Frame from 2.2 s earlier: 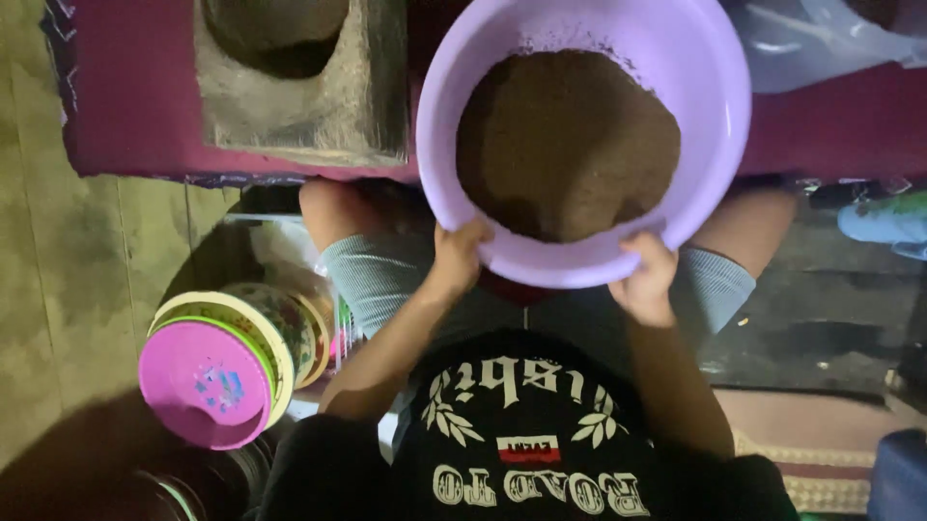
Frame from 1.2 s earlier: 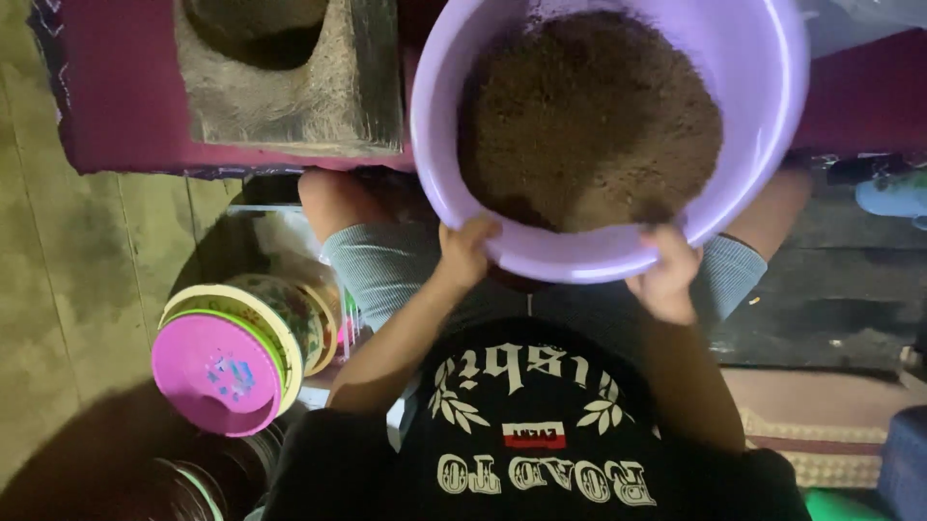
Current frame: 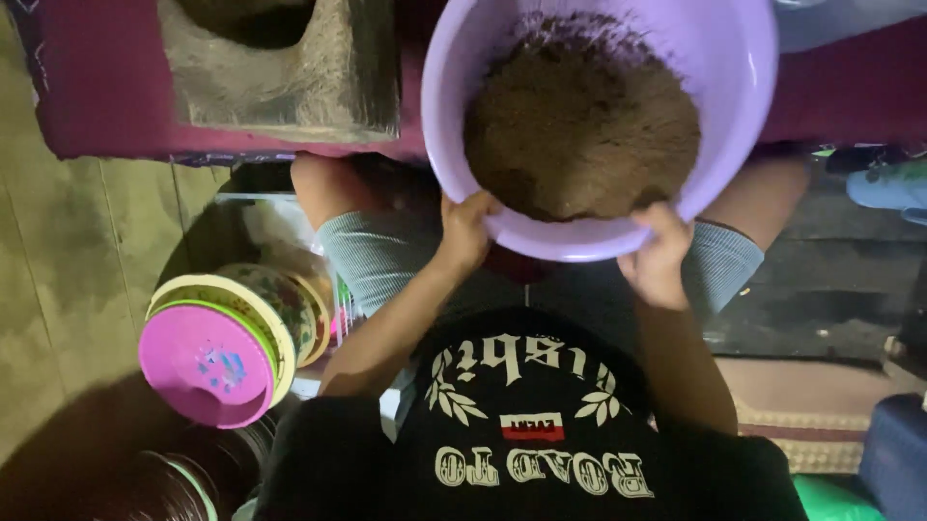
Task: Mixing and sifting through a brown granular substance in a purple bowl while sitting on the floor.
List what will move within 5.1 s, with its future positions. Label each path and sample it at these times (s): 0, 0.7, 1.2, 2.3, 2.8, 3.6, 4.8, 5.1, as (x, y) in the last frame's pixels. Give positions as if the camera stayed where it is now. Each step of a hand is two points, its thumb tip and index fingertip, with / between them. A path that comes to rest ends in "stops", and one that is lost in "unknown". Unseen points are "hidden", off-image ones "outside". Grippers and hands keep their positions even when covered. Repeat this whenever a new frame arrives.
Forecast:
purple plastic bowl of brown powder: (598, 91) (610, 110) (600, 99) (595, 86) (615, 85) (637, 114) (625, 132) (615, 126)
left hand: (494, 214)/(488, 202) (496, 233)/(491, 228) (489, 225)/(496, 236) (496, 209)/(491, 208) (491, 215)/(475, 209) (511, 230)/(496, 221) (499, 184)/(496, 178) (501, 204)/(484, 169)
right hand: (632, 222)/(650, 234) (636, 244)/(644, 251) (622, 241)/(638, 241) (654, 224)/(673, 239) (634, 229)/(647, 224) (636, 249)/(652, 253) (713, 225)/(705, 199) (681, 247)/(692, 219)

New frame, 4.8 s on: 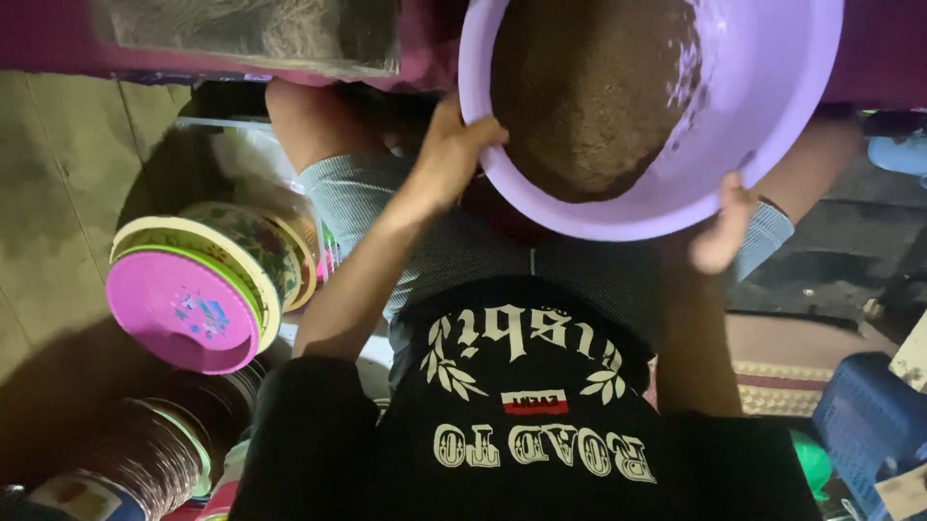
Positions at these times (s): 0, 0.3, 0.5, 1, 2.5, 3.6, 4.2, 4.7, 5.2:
purple plastic bowl of brown powder: (647, 72) (633, 65) (620, 81) (618, 174) (590, 208) (535, 201) (563, 186) (566, 179) (560, 176)
left hand: (499, 131)/(494, 122) (503, 156)/(481, 111) (517, 215)/(517, 185) (472, 269)/(494, 231) (470, 313)/(482, 242) (443, 316)/(451, 253) (482, 307)/(478, 236) stops
right hand: (728, 186)/(721, 156) (682, 207)/(697, 177) (611, 251)/(673, 189) (755, 211)/(814, 132) (590, 103)/(596, 109) (431, 9)/(438, 4) (464, 97)/(507, 74) (481, 74)/(496, 73) (487, 81)/(503, 78)

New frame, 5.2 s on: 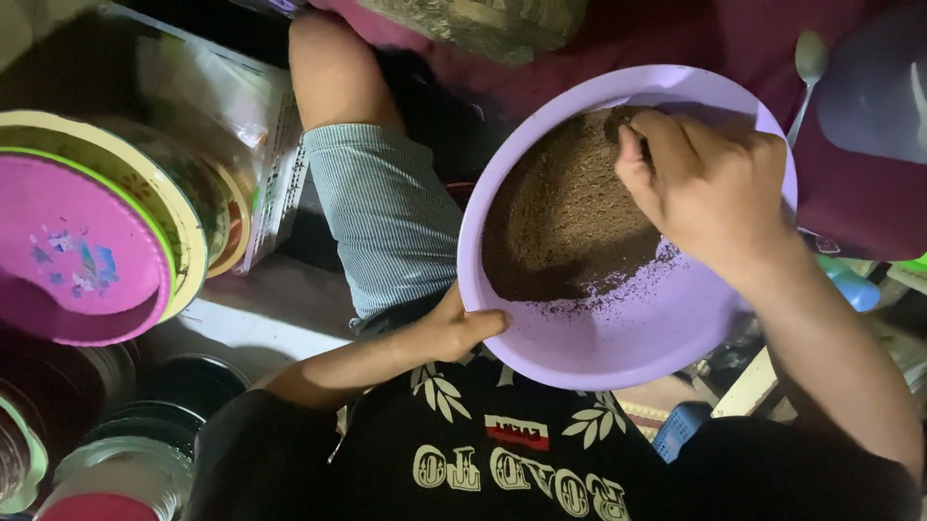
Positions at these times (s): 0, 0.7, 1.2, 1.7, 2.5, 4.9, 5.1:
purple plastic bowl of brown powder: (626, 229) (612, 231) (601, 234) (602, 225) (633, 226) (661, 210) (677, 210)
left hand: (499, 326)/(511, 260) (490, 325)/(504, 273) (485, 332)/(507, 311) (472, 325)/(487, 260) (496, 315)/(517, 275) (512, 286)/(533, 212) (515, 286)/(541, 228)
right hand: (634, 121)/(643, 124) outside unknown

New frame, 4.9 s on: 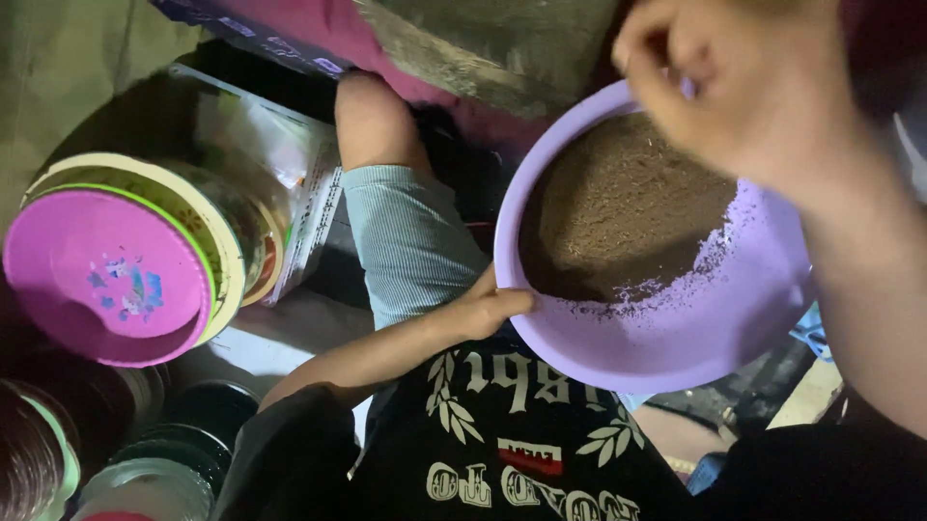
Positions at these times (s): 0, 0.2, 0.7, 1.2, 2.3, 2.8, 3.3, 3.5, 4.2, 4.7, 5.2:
purple plastic bowl of brown powder: (659, 236) (674, 236) (688, 248) (692, 242) (664, 246) (645, 239) (665, 257) (665, 257) (668, 263) stops
left hand: (523, 309)/(541, 241) (527, 309)/(549, 255) (541, 311)/(565, 254) (540, 311)/(563, 244) (528, 312)/(546, 246) (531, 311)/(542, 295) (528, 332)/(551, 294) (524, 339)/(545, 292) (527, 344)/(543, 272) (520, 344)/(540, 291) (523, 345)/(545, 295)
right hand: (638, 77)/(640, 73) (638, 149)/(628, 135) (654, 152)/(648, 145) (646, 187)/(646, 176) unknown

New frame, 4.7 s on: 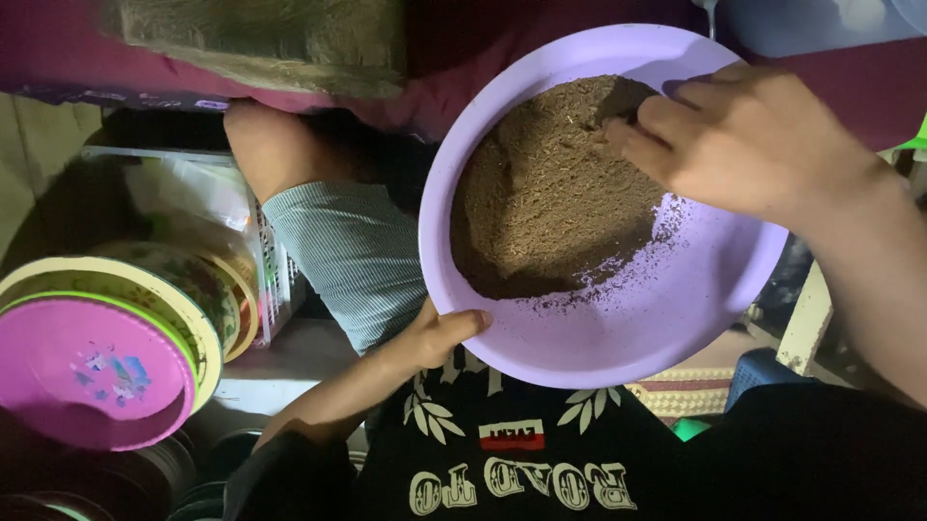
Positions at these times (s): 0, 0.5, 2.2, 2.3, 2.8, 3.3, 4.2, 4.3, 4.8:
purple plastic bowl of brown powder: (607, 205) (609, 209) (591, 207) (594, 211) (547, 227) (559, 206) (590, 209) (594, 208) (608, 217)
left hand: (478, 329)/(489, 269) (480, 330)/(493, 272) (474, 321)/(487, 254) (476, 320)/(488, 251) (464, 330)/(469, 299) (454, 320)/(456, 248) (467, 320)/(479, 287) (471, 323)/(483, 283) (478, 330)/(487, 284)
right hand: (648, 123)/(628, 108) (606, 141)/(597, 117) (620, 124)/(579, 124) (619, 114)/(583, 117) unknown

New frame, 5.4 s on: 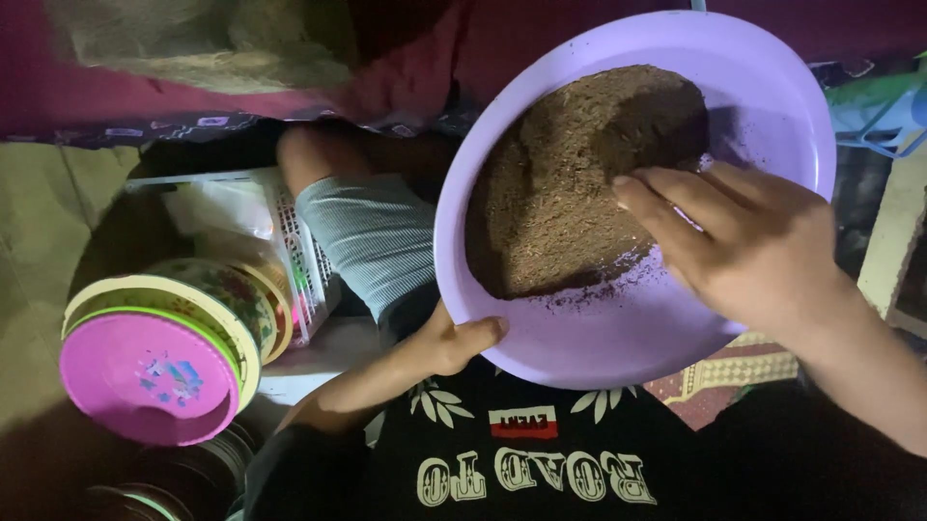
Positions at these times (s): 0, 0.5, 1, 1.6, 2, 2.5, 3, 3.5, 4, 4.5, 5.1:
purple plastic bowl of brown powder: (633, 200) (636, 206) (634, 213) (623, 209) (626, 211) (628, 203) (623, 210) (630, 213) (627, 213) (628, 217) (618, 212)
left hand: (496, 335)/(504, 263) (495, 342)/(502, 279) (496, 345)/(499, 270) (490, 347)/(498, 315) (494, 340)/(505, 293) (492, 337)/(503, 282) (488, 344)/(497, 290) (492, 346)/(495, 278) (492, 347)/(494, 280) (494, 346)/(500, 288) (491, 344)/(494, 273)
right hand: (646, 187)/(634, 182) (663, 249)/(652, 219) (639, 179)/(637, 166) (623, 278)/(609, 258) (621, 262)/(618, 237) (620, 223)/(606, 213) (635, 195)/(645, 186) (619, 200)/(610, 186) (632, 205)/(644, 200) (619, 142)/(616, 120) (664, 172)/(651, 182)

